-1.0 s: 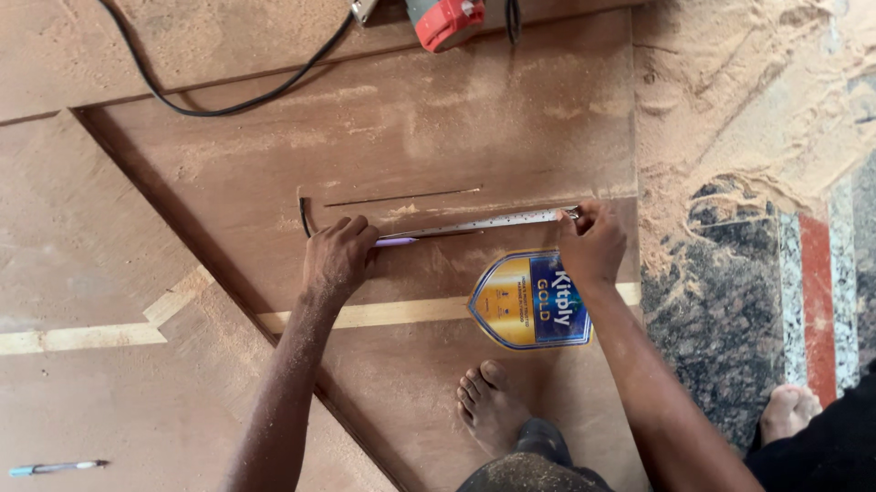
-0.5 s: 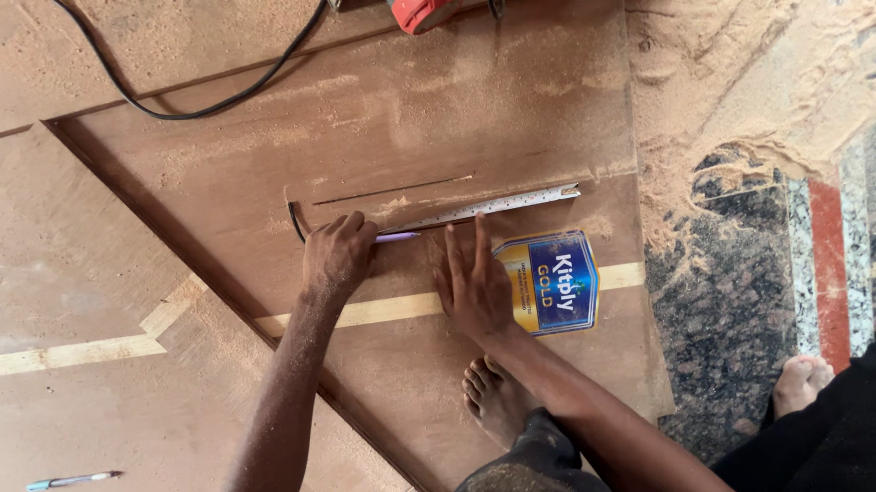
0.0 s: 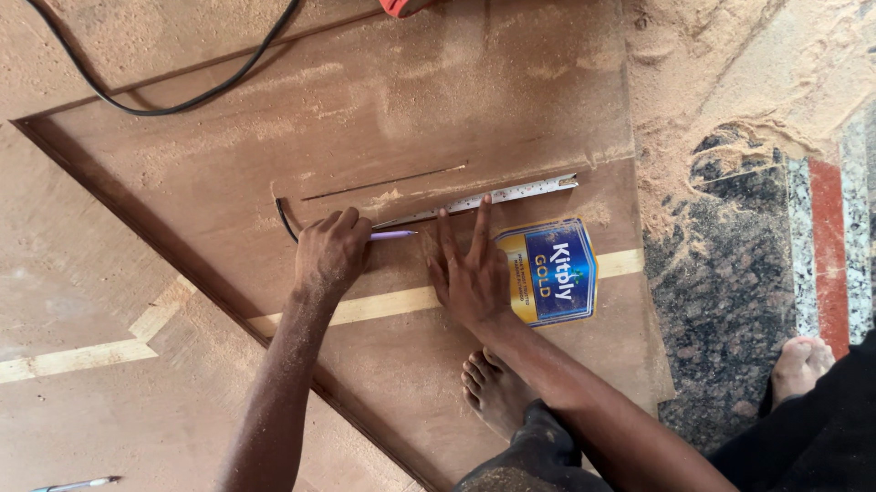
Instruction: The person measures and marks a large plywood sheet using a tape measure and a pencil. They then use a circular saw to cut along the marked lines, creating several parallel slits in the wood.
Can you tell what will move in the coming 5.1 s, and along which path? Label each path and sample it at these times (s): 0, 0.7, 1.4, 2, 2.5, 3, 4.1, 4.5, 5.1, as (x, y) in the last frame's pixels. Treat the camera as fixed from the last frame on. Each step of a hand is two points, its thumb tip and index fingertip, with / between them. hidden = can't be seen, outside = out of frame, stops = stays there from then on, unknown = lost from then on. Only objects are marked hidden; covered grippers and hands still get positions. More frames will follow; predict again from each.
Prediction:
left hand: (366, 230)/(359, 235) (369, 229)/(359, 235) (362, 231)/(360, 235) (366, 229)/(359, 231) (364, 229)/(358, 233) (359, 231)/(359, 233) (363, 226)/(359, 232) (363, 225)/(359, 230) (366, 228)/(365, 216)
right hand: (430, 259)/(447, 209) (430, 257)/(447, 208) (430, 257)/(448, 208) (429, 257)/(443, 208) (427, 260)/(440, 209) (419, 268)/(431, 210) stops

